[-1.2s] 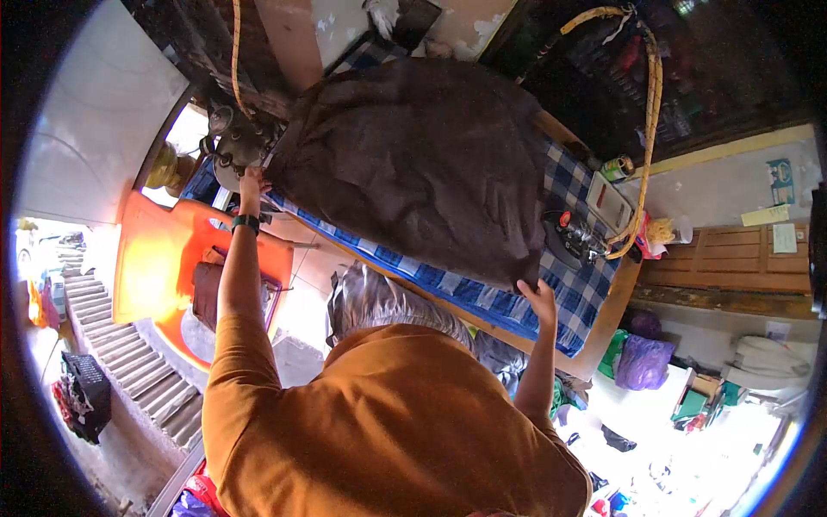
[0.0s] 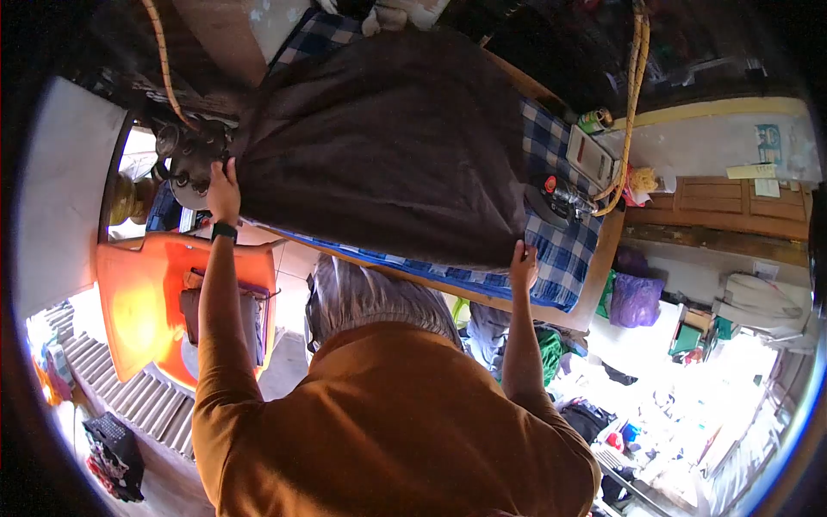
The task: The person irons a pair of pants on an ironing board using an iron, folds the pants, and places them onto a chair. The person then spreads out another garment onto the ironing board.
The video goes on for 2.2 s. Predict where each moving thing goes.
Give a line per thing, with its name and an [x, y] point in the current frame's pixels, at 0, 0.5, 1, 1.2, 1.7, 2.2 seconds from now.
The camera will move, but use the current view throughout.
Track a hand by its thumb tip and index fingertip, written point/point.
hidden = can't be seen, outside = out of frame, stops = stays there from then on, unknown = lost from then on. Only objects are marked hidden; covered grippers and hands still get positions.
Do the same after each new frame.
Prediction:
left hand: [231, 159]/[221, 166] [286, 178]/[270, 152] [242, 185]/[219, 168] [238, 184]/[216, 171] [233, 170]/[212, 172] [231, 158]/[215, 162]
right hand: [524, 243]/[525, 247] [526, 231]/[529, 233] [535, 222]/[529, 226] [530, 227]/[524, 230] [552, 189]/[565, 172] [519, 193]/[526, 193]

